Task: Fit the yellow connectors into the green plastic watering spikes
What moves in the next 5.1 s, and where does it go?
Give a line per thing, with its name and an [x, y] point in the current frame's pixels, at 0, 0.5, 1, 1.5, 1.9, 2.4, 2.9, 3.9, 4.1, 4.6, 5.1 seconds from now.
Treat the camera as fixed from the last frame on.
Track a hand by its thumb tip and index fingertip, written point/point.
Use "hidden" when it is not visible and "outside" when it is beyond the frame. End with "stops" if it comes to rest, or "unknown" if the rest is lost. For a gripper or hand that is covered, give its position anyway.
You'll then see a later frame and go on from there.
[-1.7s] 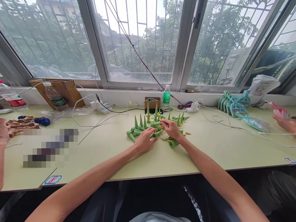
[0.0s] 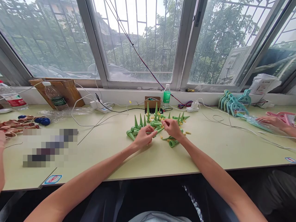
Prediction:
green plastic watering spike: [158, 131] [156, 130] [155, 128] [154, 127] [154, 126] [154, 126] [154, 126] [155, 127] [155, 127] [154, 127] [151, 126]
small yellow connector: hidden hidden hidden hidden hidden hidden hidden hidden hidden [168, 125] [160, 125]
right hand: [162, 120]/[165, 128] [166, 121]/[167, 125] [169, 121]/[168, 123] [168, 124]/[168, 127] [167, 126]/[168, 128] [168, 128]/[168, 129] [167, 129]/[167, 128] [168, 130]/[169, 131] [169, 130]/[170, 131] [168, 126]/[169, 127] [160, 125]/[161, 126]

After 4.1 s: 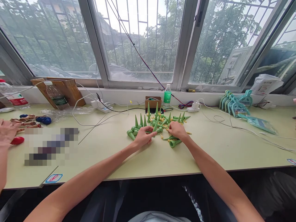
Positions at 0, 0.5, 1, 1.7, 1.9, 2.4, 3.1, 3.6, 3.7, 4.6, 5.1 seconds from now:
small yellow connector: hidden [168, 125] [161, 125] [156, 128] stops
left hand: [159, 132]/[155, 133] [158, 130]/[154, 132] [155, 127]/[153, 130] [157, 128]/[152, 130] [156, 127]/[152, 130] stops
right hand: [169, 130]/[170, 131] [169, 126]/[169, 127] [161, 125]/[161, 126] [156, 132]/[154, 127] [157, 131]/[155, 128] [156, 129]/[159, 128] [155, 131]/[159, 132] [155, 131]/[159, 133] stops

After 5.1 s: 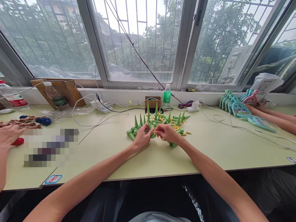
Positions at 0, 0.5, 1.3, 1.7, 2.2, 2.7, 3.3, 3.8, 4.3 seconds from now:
left hand: [155, 128]/[149, 131] [156, 129]/[150, 131] [156, 128]/[150, 131] [156, 129]/[150, 132] [155, 127]/[149, 130] [150, 123]/[149, 129] [149, 124]/[148, 130] [151, 124]/[149, 130] [152, 125]/[150, 129]

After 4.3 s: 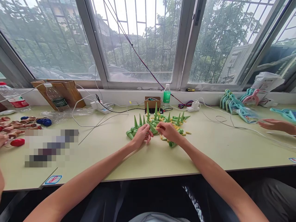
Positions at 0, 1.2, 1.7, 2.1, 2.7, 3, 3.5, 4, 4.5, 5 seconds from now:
left hand: [151, 125]/[150, 130] [154, 127]/[154, 126] [155, 127]/[153, 126] [155, 128]/[153, 125] [156, 131]/[153, 124] [156, 130]/[154, 125] [155, 128]/[151, 124] [156, 130]/[153, 127] [156, 131]/[153, 129] [153, 127]/[151, 124]

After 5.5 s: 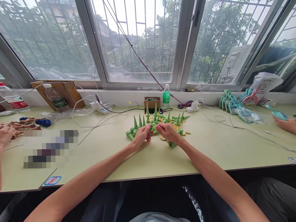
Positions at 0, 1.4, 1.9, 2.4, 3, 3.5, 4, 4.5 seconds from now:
left hand: [151, 124]/[152, 132] [153, 126]/[153, 132] [154, 127]/[153, 131] stops

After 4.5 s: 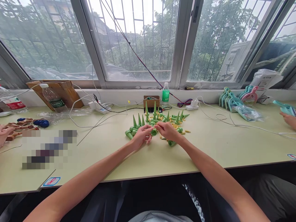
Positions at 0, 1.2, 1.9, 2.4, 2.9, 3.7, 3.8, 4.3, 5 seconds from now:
green plastic watering spike: [154, 132] [154, 132] [154, 132] [154, 132] [154, 132] [154, 128] [154, 128] [153, 127] [151, 126]

